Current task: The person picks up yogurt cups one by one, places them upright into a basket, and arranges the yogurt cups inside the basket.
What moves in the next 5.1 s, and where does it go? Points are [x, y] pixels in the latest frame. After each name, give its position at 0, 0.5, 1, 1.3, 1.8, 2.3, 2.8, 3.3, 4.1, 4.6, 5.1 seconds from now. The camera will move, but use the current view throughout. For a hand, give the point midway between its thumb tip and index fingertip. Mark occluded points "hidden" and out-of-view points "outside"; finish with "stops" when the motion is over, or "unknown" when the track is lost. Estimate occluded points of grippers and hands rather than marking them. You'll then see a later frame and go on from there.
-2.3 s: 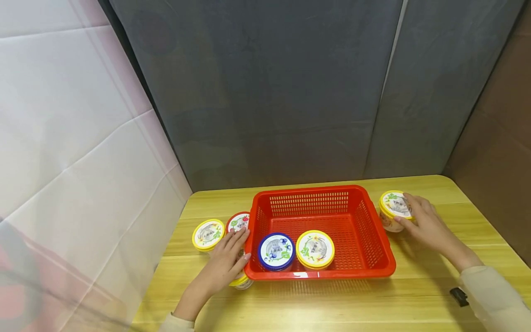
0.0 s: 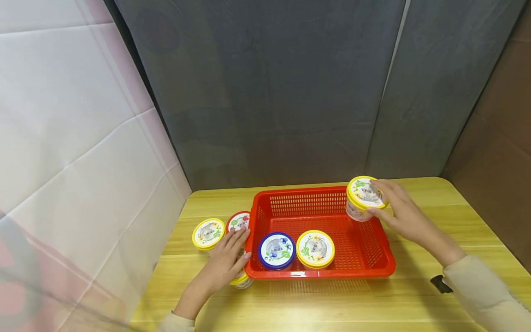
yogurt cup with yellow-rimmed lid: [366, 196] [358, 212] [356, 223] [356, 228] [355, 235] [354, 240] [353, 243] stops
right hand: [357, 196] [349, 211] [346, 224] [346, 229] [346, 235] [344, 241] [342, 241] [342, 244] [344, 245] [343, 244] [350, 242]

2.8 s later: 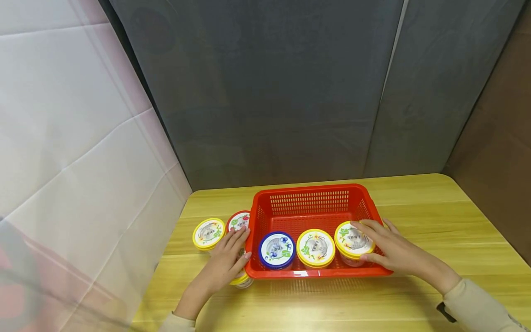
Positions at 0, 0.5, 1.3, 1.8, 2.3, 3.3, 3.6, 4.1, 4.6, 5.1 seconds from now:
yogurt cup with yellow-rimmed lid: [239, 272] [239, 272] [239, 272] [239, 272] [239, 272] [233, 266] [231, 266] [224, 258] [218, 236] [226, 228]

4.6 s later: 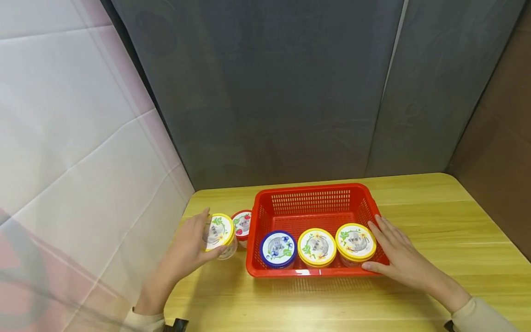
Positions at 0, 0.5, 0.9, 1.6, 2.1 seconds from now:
yogurt cup with yellow-rimmed lid: [218, 234] [226, 226] [237, 219] [260, 211] [268, 205]
left hand: [207, 229] [215, 219] [228, 213] [251, 204] [258, 199]

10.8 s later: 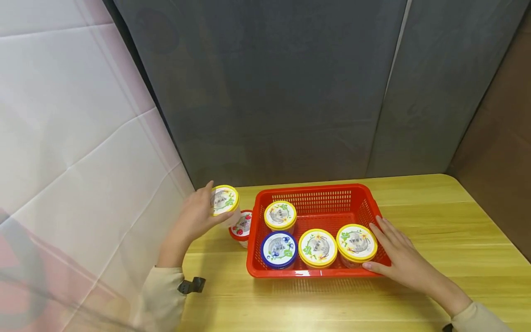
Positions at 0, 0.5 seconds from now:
yogurt cup with yellow-rimmed lid: [224, 205] [245, 195]
left hand: [212, 197] [233, 189]

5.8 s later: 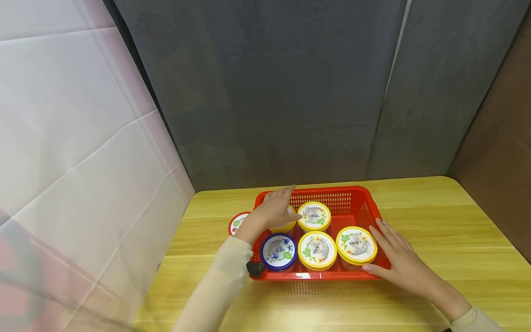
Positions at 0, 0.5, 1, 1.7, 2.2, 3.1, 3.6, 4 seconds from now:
yogurt cup with red-rimmed lid: [240, 226] [240, 226] [240, 226] [243, 227] [242, 229] [225, 220] [229, 211] [237, 206]
left hand: [286, 200] [246, 203] [229, 219] [232, 224] [232, 224] [212, 214] [216, 202] [224, 200]

